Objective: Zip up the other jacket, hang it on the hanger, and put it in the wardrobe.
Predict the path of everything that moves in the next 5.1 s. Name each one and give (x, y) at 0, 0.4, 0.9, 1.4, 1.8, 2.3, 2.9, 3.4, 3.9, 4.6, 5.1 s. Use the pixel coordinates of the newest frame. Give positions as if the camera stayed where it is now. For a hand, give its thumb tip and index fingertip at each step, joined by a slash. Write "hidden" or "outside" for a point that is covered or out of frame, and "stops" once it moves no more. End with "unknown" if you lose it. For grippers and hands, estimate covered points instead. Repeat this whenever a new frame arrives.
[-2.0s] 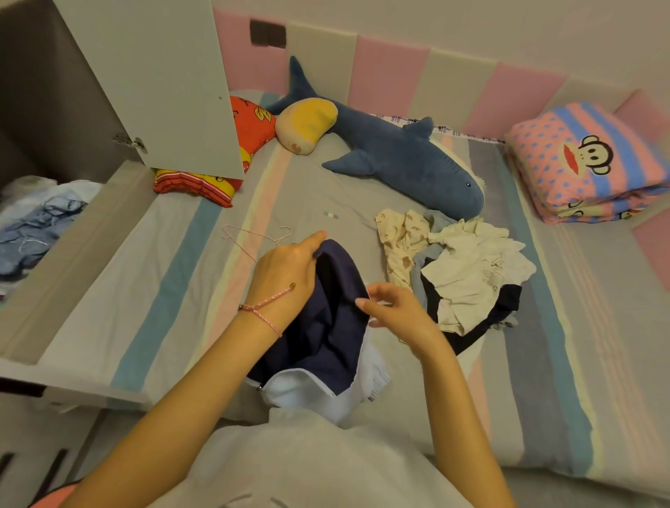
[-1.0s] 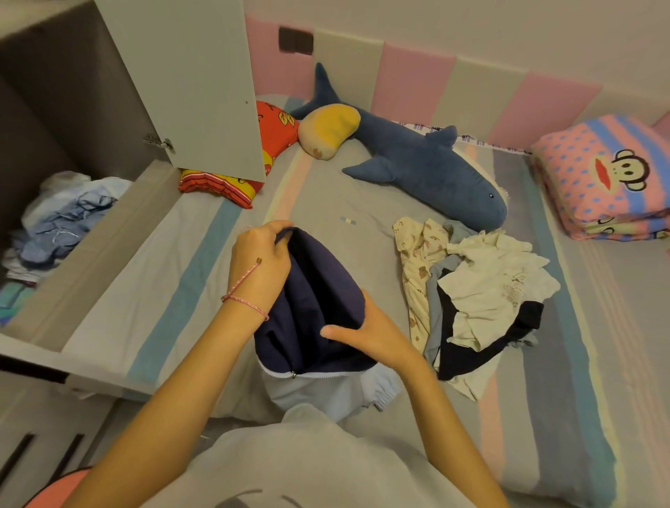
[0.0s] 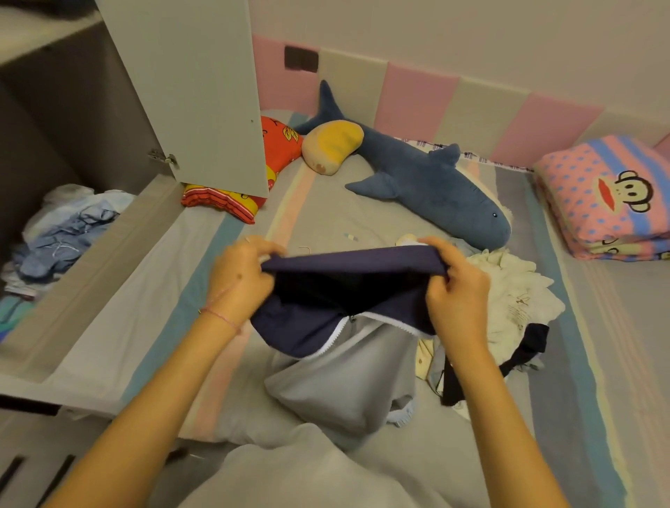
light blue jacket with navy collar: (345, 340) (327, 286) (307, 301) (289, 297) (283, 309) (289, 292) (320, 274) (333, 293) (337, 332) (317, 342) (315, 342)
pink wire hanger: (278, 254) (278, 254) (278, 254) (278, 254) (271, 260) (325, 205) (372, 85) (407, 185) (370, 219) (357, 244) (348, 264)
left hand: (267, 263)/(287, 247) (246, 176)/(267, 159) (250, 289)/(254, 294) (265, 274)/(270, 268) (262, 283)/(268, 283) (259, 279)/(267, 270) (288, 187)/(302, 182) (282, 139)/(300, 131) (287, 191)/(283, 187) (219, 200)/(212, 202) (220, 199)/(223, 196)
right hand: (442, 271)/(421, 235) (421, 204)/(405, 188) (344, 324)/(344, 334) (286, 262)/(294, 258) (283, 254)/(286, 266) (341, 199)/(332, 207) (423, 77)/(406, 106) (438, 158)/(444, 200) (400, 205)/(398, 222) (384, 234)/(388, 258) (368, 269)/(372, 280)

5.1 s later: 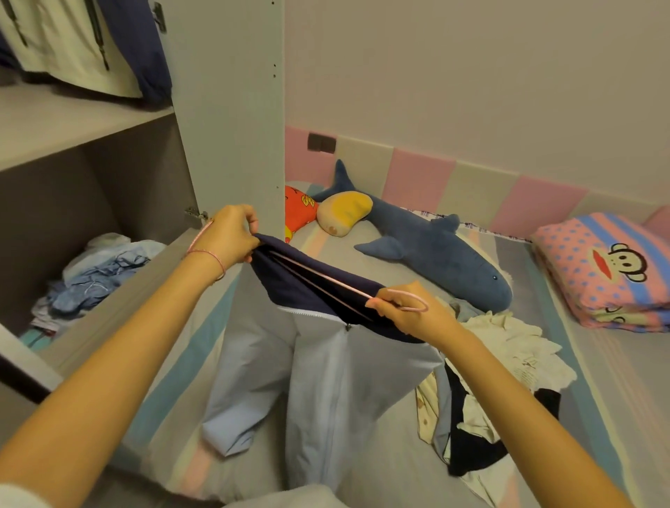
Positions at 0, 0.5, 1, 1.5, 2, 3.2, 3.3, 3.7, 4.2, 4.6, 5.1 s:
light blue jacket with navy collar: (319, 361) (349, 361) (348, 327) (378, 370) (396, 362) (342, 346) (339, 353) (367, 338) (359, 317) (343, 303) (278, 236)
pink wire hanger: (351, 293) (377, 274) (395, 242) (410, 247) (426, 258) (438, 261) (436, 256) (410, 229) (379, 188) (368, 204) (290, 117)
left hand: (253, 236)/(256, 234) (356, 242)/(356, 230) (443, 355)/(425, 346) (378, 356)/(379, 340) (344, 250)/(341, 247) (267, 193)/(269, 204) (253, 201)/(261, 208) (270, 219)/(285, 222) (390, 253)/(382, 260) (346, 234)/(360, 229) (223, 120)/(220, 97)
right hand: (368, 298)/(371, 310) (352, 249)/(353, 265) (374, 198)/(370, 219) (403, 211)/(397, 228) (409, 226)/(411, 250) (434, 240)/(439, 267) (438, 226)/(439, 252) (408, 201)/(404, 219) (376, 172)/(369, 175) (359, 179)/(355, 186) (275, 97)/(276, 101)

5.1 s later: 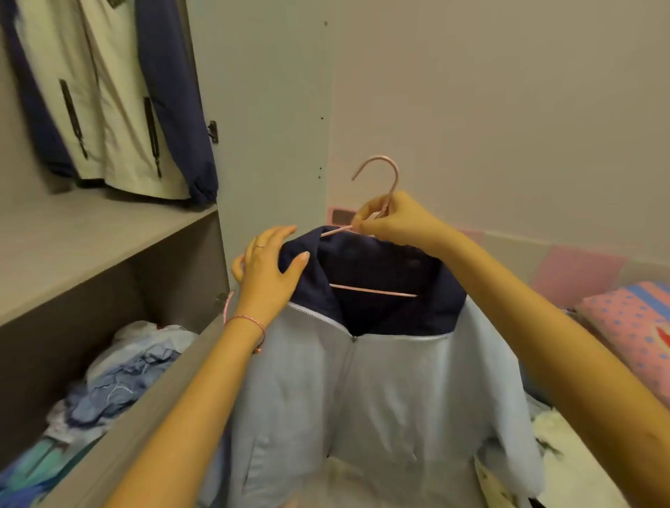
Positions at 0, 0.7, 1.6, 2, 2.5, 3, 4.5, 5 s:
light blue jacket with navy collar: (366, 382) (268, 189) (99, 97) (97, 77) (78, 19) outside (107, 46) (107, 46)
pink wire hanger: (374, 246) (247, 118) outside outside outside outside hidden hidden
left hand: (300, 249)/(294, 225) (202, 108)/(202, 109) outside outside outside outside (122, 216)/(105, 217) (103, 250)/(87, 242)
right hand: (358, 227)/(358, 230) (236, 93)/(238, 90) (141, 7)/(140, 1) outside outside outside (146, 186)/(133, 176) (117, 247)/(99, 237)

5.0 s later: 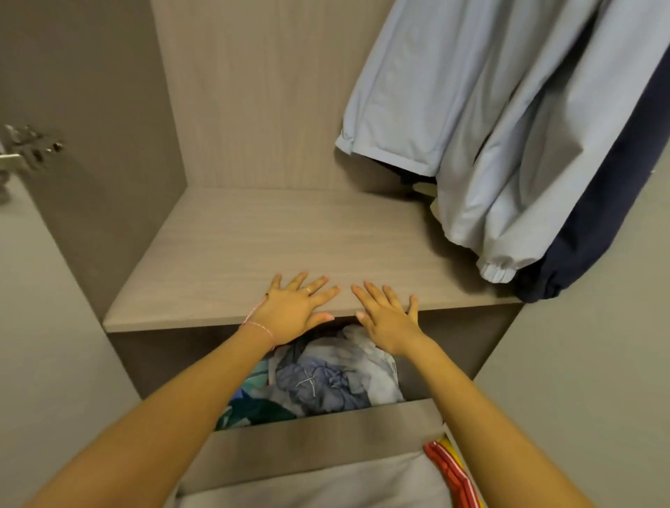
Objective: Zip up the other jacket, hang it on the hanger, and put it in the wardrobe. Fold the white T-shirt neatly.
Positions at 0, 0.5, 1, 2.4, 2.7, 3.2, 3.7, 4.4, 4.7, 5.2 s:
left hand: (334, 315)/(339, 285) (371, 399)/(389, 377) outside unknown
right hand: (358, 309)/(354, 284) outside/(442, 456) unknown

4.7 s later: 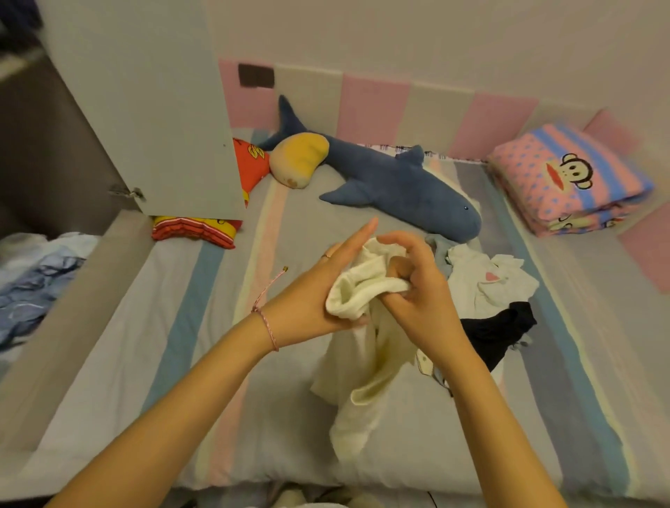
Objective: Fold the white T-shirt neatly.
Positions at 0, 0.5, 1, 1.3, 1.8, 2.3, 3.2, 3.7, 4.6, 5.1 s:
white printed T-shirt: (364, 340) (399, 349) (361, 296) (361, 281) (361, 300) (356, 288) (362, 285) (347, 399) (350, 173) (317, 306)
left hand: (380, 320)/(378, 221) (394, 282)/(384, 253) (401, 192)/(388, 194) (356, 167)/(340, 171) (324, 171)/(315, 174) (358, 169)/(347, 172) (257, 179)/(247, 191) (248, 417)/(256, 402) (209, 164)/(225, 163) (233, 365)/(233, 367)
right hand: (371, 279)/(376, 243) (423, 244)/(422, 242) (407, 312)/(408, 297) (436, 277)/(434, 271) (441, 262)/(439, 258) (438, 260)/(449, 249) (494, 214)/(492, 223) (459, 427)/(457, 406) (477, 194)/(471, 194) (405, 369)/(402, 370)

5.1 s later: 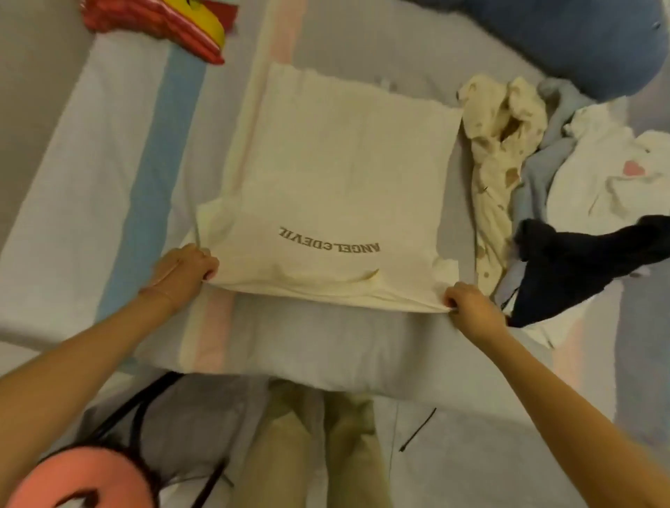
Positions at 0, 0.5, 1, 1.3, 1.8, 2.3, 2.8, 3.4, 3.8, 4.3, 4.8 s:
white printed T-shirt: (340, 199) (326, 259) (329, 257) (335, 227) (333, 219) (334, 212) (340, 208) (338, 210) (336, 213) (336, 213) (333, 202)
left hand: (203, 274)/(201, 279) (212, 362)/(218, 354) (320, 247)/(322, 222) (331, 166)/(326, 137) (344, 138)/(346, 128) (357, 128)/(349, 130) (356, 112)/(352, 117) (356, 125)/(349, 120) (347, 173)/(351, 151) (279, 128)/(280, 107) (265, 110)/(258, 107)
right hand: (459, 309)/(455, 312) (411, 378)/(406, 371) (356, 254)/(358, 232) (382, 168)/(393, 146) (391, 151)/(400, 139) (426, 149)/(431, 151) (437, 142)/(441, 148) (445, 149)/(448, 144) (422, 166)/(429, 149) (345, 141)/(355, 122) (342, 137)/(353, 120)

